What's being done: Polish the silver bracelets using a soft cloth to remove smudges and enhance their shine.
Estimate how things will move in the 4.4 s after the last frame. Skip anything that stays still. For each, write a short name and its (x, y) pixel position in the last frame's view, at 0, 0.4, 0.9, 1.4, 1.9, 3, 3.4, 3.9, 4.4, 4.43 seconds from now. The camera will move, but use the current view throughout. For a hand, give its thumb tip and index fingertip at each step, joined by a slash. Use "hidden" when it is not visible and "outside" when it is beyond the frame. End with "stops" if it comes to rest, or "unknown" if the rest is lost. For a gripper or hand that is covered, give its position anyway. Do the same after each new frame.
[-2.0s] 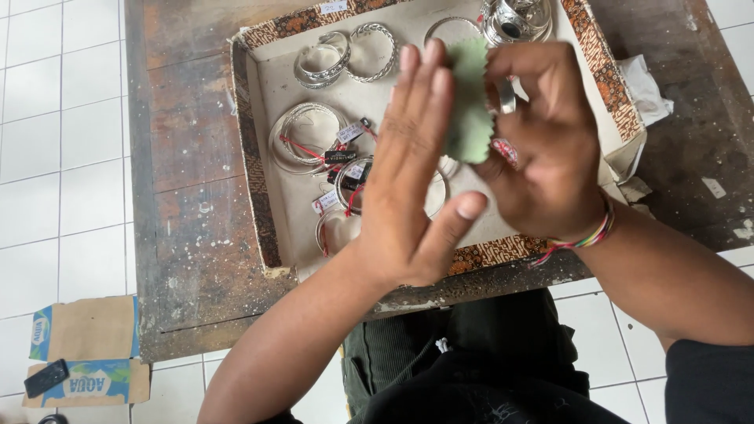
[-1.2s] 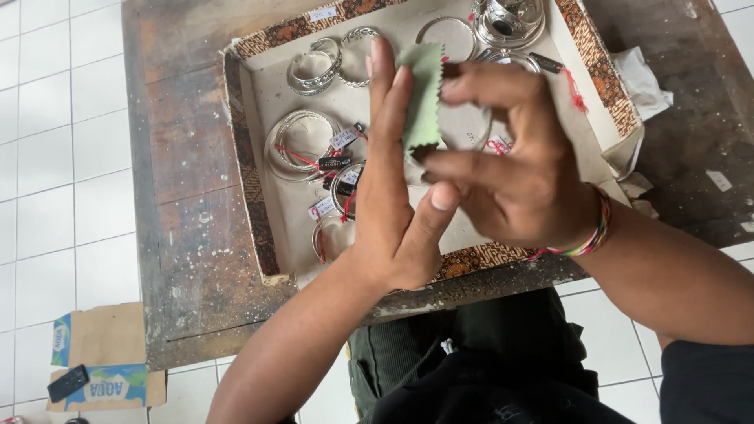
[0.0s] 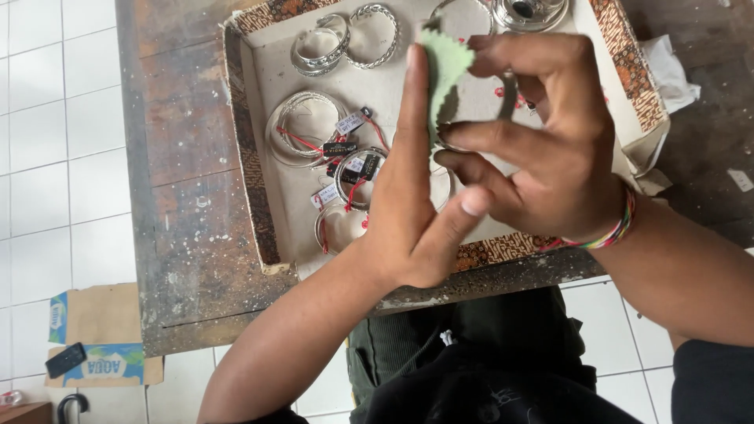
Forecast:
green polishing cloth: (444, 73) (480, 133) (452, 165) (487, 176) (492, 135) (466, 173) (488, 137) (476, 149) (453, 144) (448, 144)
flat engraved silver cuff bracelet: (501, 97) (467, 119) (455, 126) (473, 140) (487, 140) (423, 166) (462, 110) (458, 121) (447, 118) (447, 118)
left hand: (476, 195)/(412, 67) (435, 136)/(445, 112) (432, 131)/(431, 148) (453, 144)/(450, 179) (468, 172)/(425, 133) (439, 129)/(412, 175) (449, 151)/(442, 161) (441, 149)/(448, 165) (426, 129)/(414, 145) (424, 126)/(412, 144)
right hand: (444, 159)/(449, 136) (436, 162)/(463, 67) (436, 145)/(437, 88) (490, 90)/(476, 86) (462, 120)/(468, 83) (433, 189)/(438, 107) (490, 86)/(482, 77) (483, 94)/(469, 89) (484, 107)/(453, 90) (483, 110)/(453, 92)

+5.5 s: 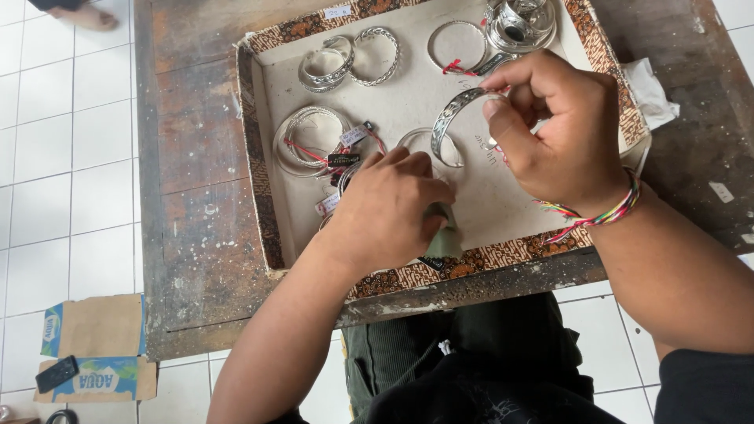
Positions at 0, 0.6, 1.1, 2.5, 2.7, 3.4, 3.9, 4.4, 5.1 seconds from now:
green polishing cloth: (443, 236) (439, 122) (446, 169) (433, 183) (443, 164) (460, 167) (457, 170) (460, 166) (463, 170)
flat engraved silver cuff bracelet: (452, 118) (463, 142) (469, 156) (459, 150) (476, 123) (485, 143) (490, 150) (485, 149) (479, 147)
left hand: (439, 221)/(449, 204) (413, 124)/(394, 135) (444, 158)/(425, 132) (448, 149)/(440, 189) (456, 152)/(449, 188) (456, 167)/(460, 178) (461, 172)/(462, 180) (472, 166)/(470, 177) (476, 174)/(460, 184)
right hand: (491, 95)/(489, 89) (494, 114)/(489, 123) (472, 142)/(453, 131) (454, 163)/(439, 161) (501, 121)/(476, 117) (506, 137)/(500, 140) (520, 136)/(506, 143) (480, 152)/(466, 158) (489, 146)/(486, 146)

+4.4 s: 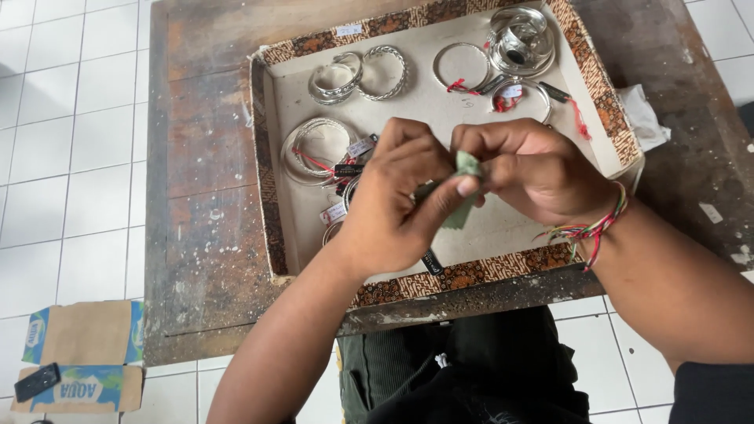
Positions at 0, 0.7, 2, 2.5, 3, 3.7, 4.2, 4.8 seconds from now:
green polishing cloth: (464, 188) (468, 192) (444, 199) (443, 197) (449, 192) (452, 197) (453, 196) (449, 191)
flat engraved silver cuff bracelet: (489, 172) (483, 170) (474, 174) (480, 172) stops
left hand: (476, 188)/(474, 199) (481, 197)/(464, 205) (459, 193)/(457, 201) (449, 195)/(450, 203) (468, 196)/(454, 211) (464, 203)/(466, 207) (475, 202)/(453, 218) (461, 197)/(470, 196)
right hand: (483, 175)/(470, 180) (492, 170)/(489, 169) (491, 166)/(482, 178) (513, 159)/(500, 167) (473, 169)/(468, 184) (505, 165)/(494, 169) (468, 182)/(464, 195) (515, 155)/(501, 164)

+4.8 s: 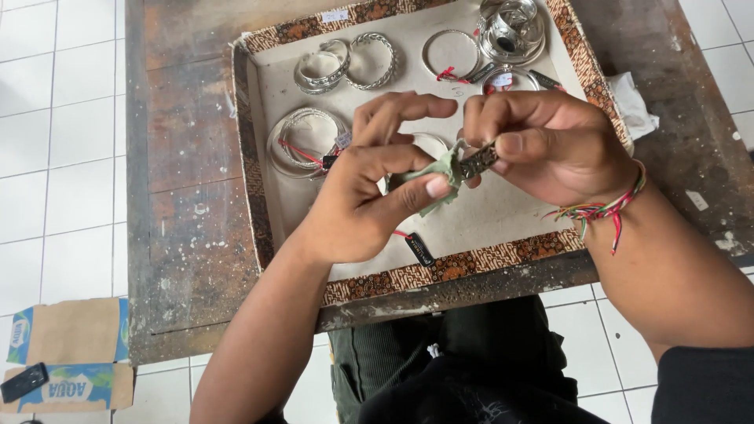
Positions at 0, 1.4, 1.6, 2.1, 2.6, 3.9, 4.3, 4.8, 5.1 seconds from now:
green polishing cloth: (438, 183) (427, 174) (422, 172) (413, 169) (405, 162) (442, 177) (447, 188) (405, 124) (409, 138)
flat engraved silver cuff bracelet: (475, 163) (457, 158) (454, 155) (444, 141) (434, 151) (471, 173) (499, 177) (509, 83) hidden
left hand: (450, 188)/(460, 188) (438, 175)/(438, 184) (432, 170)/(431, 184) (427, 161)/(419, 187) (411, 155)/(406, 184) (446, 184)/(443, 206) (447, 201)/(453, 215) (407, 136)/(413, 147) (403, 146)/(403, 146)
right hand: (505, 145)/(491, 154) (476, 99)/(454, 181) (490, 94)/(410, 104) (511, 96)/(440, 49) (456, 140)/(428, 153) (492, 158)/(496, 181) (546, 135)/(542, 173) (515, 72)/(518, 69) (505, 69)/(511, 76)

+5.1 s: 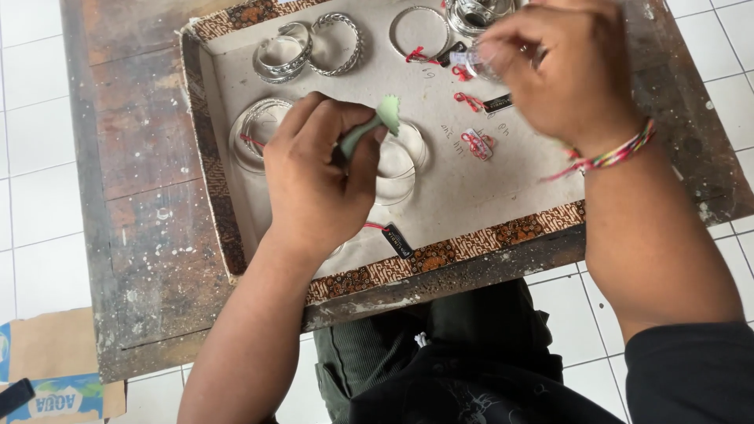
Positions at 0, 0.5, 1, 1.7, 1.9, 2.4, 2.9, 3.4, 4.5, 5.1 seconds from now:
green polishing cloth: (375, 121) (439, 72) (436, 104) (438, 111) (442, 99) (497, 31) (460, 42) (365, 114) (351, 128) (311, 97)
braided silver cuff bracelet: (335, 44) (335, 44) (335, 44) (335, 44) (331, 44) (382, 83) (372, 113) (322, 120) (306, 150) (309, 147)
left hand: (369, 131)/(369, 131) (375, 158)/(385, 136) (294, 153)/(308, 136) (328, 108)/(324, 93) (323, 104)/(330, 83) (353, 102)/(354, 107) (337, 99)/(346, 92) (294, 108)/(354, 62) (259, 132)/(360, 70) (255, 109)/(342, 71)
right hand: (472, 41)/(481, 48) (461, 59)/(477, 52) (443, 81)/(454, 76) (440, 95)/(448, 85) (453, 94)/(447, 75) (493, 16)/(524, 24) (463, 33)/(458, 14) (387, 152)/(360, 75) (362, 164)/(341, 106) (349, 179)/(326, 94)

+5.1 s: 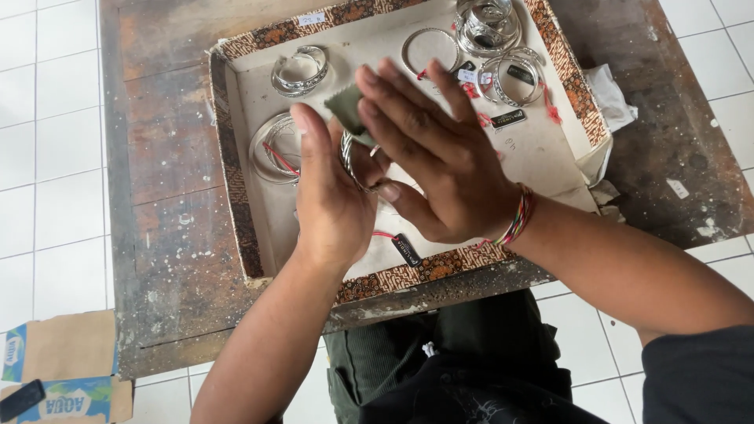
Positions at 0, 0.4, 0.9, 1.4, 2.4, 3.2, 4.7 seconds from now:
green polishing cloth: (349, 110) (338, 161) (366, 104) (345, 162) (353, 117) (400, 182) (400, 207)
braided silver cuff bracelet: (356, 155) (382, 119) (358, 147) (390, 120) (372, 172) (365, 134) (360, 146)
left hand: (297, 120)/(376, 86) (279, 118)/(389, 83) (293, 141)/(359, 82) (284, 140)/(393, 101) (330, 120)/(365, 65) (360, 158)/(380, 81) (374, 175)/(331, 92)
right hand: (380, 187)/(362, 107) (380, 263)/(339, 160) (394, 204)/(374, 86) (399, 270)/(332, 170) (394, 230)/(354, 113) (420, 213)/(379, 184) (428, 241)/(389, 225)

